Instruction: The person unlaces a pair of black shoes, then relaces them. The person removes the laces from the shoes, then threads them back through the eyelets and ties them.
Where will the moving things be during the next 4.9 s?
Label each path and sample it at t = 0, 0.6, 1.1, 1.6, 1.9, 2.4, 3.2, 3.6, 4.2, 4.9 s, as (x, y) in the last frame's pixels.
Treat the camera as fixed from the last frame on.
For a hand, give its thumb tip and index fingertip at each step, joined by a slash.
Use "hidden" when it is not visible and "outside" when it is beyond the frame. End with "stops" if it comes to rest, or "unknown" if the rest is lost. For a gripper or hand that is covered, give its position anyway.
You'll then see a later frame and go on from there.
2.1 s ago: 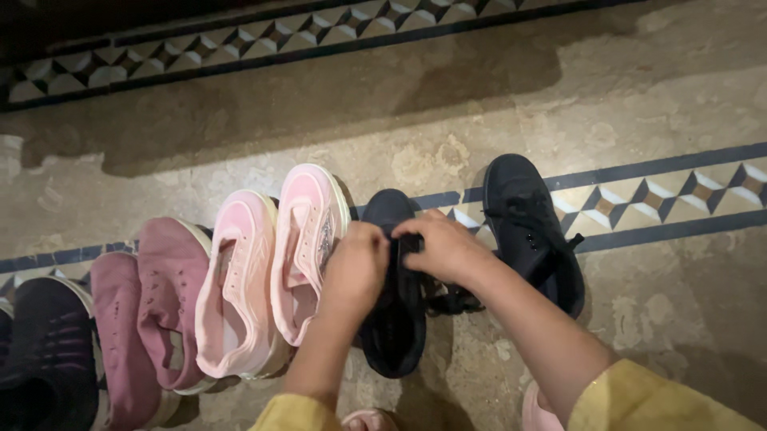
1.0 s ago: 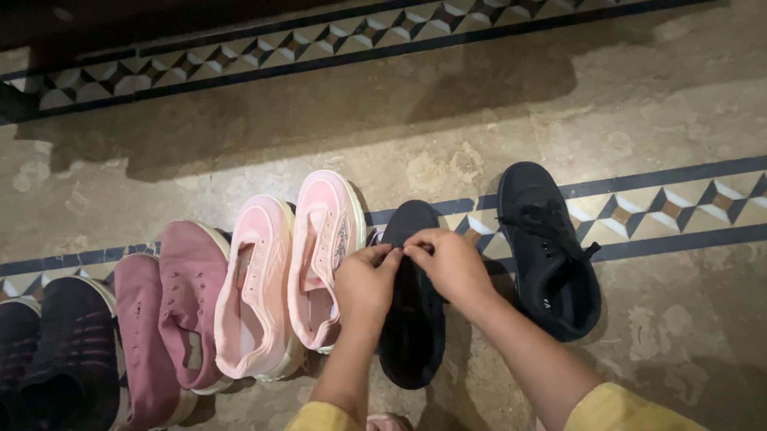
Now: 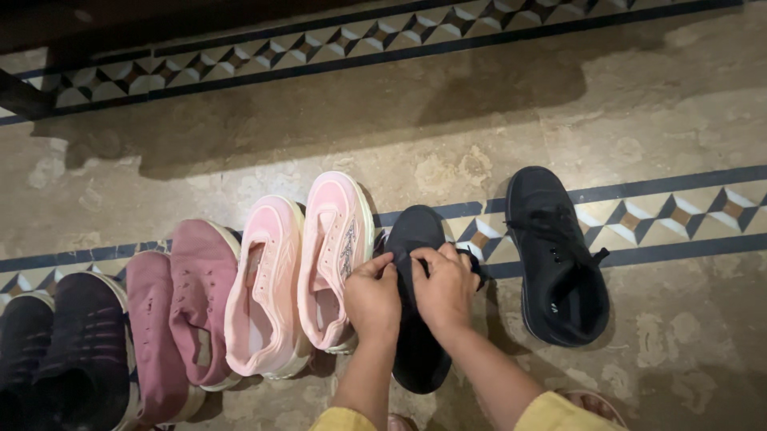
black sneaker: (417, 302) (418, 302) (421, 303) (424, 306) (472, 284) (481, 282) stops
black shoelace: (473, 267) (472, 271) (475, 271) (483, 273) (475, 261) (463, 242) stops
left hand: (390, 265)/(388, 258) (390, 263)/(389, 256) (390, 261)/(389, 256) (399, 264)/(398, 256) (445, 255)/(438, 241) (453, 252)/(447, 243) (457, 245)/(447, 240) (481, 245)/(449, 235) (455, 247)/(451, 239) (444, 252)/(447, 246)
right hand: (412, 263)/(413, 259) (411, 258)/(414, 253) (415, 261)/(414, 252) (420, 262)/(421, 254) (462, 244)/(461, 234) (474, 247)/(470, 238) (471, 254)/(468, 248) (480, 249)/(472, 241) (474, 256)/(475, 248) (472, 257)/(480, 255)

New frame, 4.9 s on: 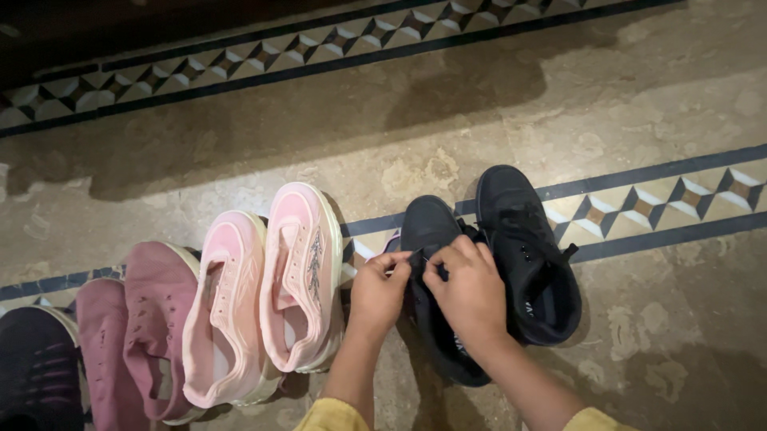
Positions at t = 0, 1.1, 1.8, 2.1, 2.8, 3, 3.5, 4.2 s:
black shoelace: (419, 255) (423, 255) (423, 251) (424, 244) (403, 258) (404, 258) (400, 248) (397, 249)
left hand: (404, 265)/(408, 258) (415, 262)/(415, 256) (417, 258)/(413, 247) (414, 247)/(412, 239) (351, 236)/(347, 234) (391, 264)/(377, 274) (362, 224)/(368, 233) (370, 239)/(368, 248)
right hand: (430, 270)/(437, 267) (431, 259)/(434, 255) (439, 257)/(433, 245) (434, 249)/(437, 243) (421, 269)/(441, 234) (422, 268)/(446, 230) (419, 268)/(447, 225) (423, 267)/(452, 227)

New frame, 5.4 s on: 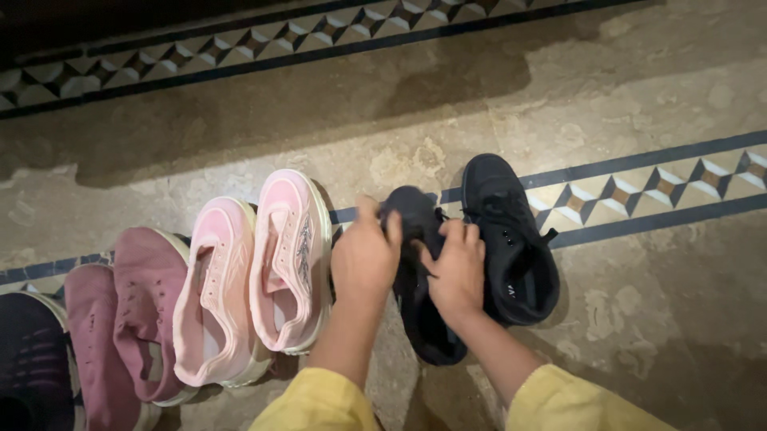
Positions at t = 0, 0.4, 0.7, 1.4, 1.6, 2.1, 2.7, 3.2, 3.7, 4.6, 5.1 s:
black sneaker: (423, 279) (419, 286) (427, 283) (428, 294) stops
black shoelace: (398, 227) (390, 247) (382, 247) (415, 249) (425, 250) (427, 264) (434, 258) (448, 238) (441, 234) (427, 229) (433, 233)
left hand: (400, 218)/(376, 211) (381, 262)/(356, 263) (358, 251)/(358, 267) (379, 235)/(377, 215) (396, 229)/(411, 210) (394, 253)/(410, 211) (415, 262)/(422, 224) (440, 249)/(428, 245) (427, 256)/(421, 249) (412, 225)/(410, 217) (424, 240)/(422, 231)
right hand: (418, 245)/(443, 232) (413, 253)/(440, 237) (424, 248)/(454, 235) (450, 225)/(451, 229) (459, 228)/(454, 233) (465, 236)/(467, 232) (450, 232)/(437, 208) (487, 208)/(486, 172) (484, 252)/(482, 245) (433, 210)/(434, 203) (436, 244)/(440, 218)

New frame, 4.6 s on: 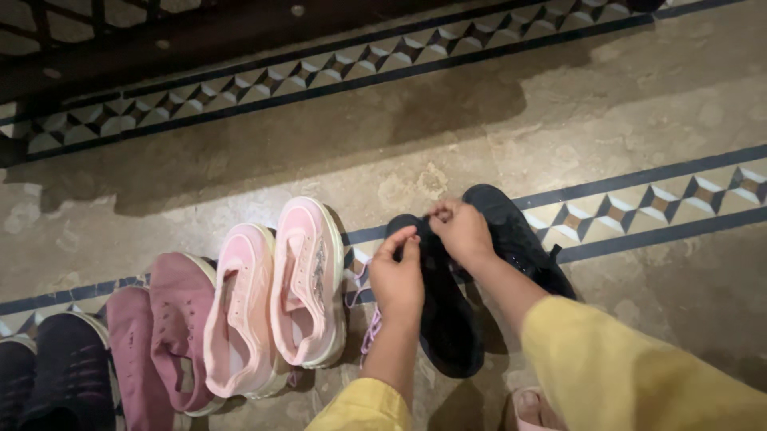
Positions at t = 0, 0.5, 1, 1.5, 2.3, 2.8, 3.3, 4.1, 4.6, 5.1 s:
black sneaker: (440, 297) (440, 297) (435, 296) (437, 295) (433, 293) (431, 293) (431, 293) (436, 294) (434, 298) (437, 314)
black shoelace: (427, 239) (432, 244) (426, 250) (430, 251) (423, 249) (462, 219) (431, 258) (425, 248) (438, 223) (442, 246)
left hand: (411, 237)/(410, 229) (424, 251)/(422, 242) (414, 246)/(416, 245) (425, 259)/(420, 255) (415, 249)/(418, 260) (398, 249)/(407, 251) (402, 252)/(412, 254) (416, 250)/(406, 258) (411, 258)/(412, 273) (377, 222)/(386, 197)
right hand: (432, 221)/(433, 214) (436, 255)/(438, 230) (431, 265)/(429, 247) (440, 254)/(434, 245) (432, 254)/(431, 242) (472, 218)/(472, 221) (449, 237)/(443, 225) (433, 245)/(428, 234) (464, 202)/(457, 197) (448, 230)/(444, 217)

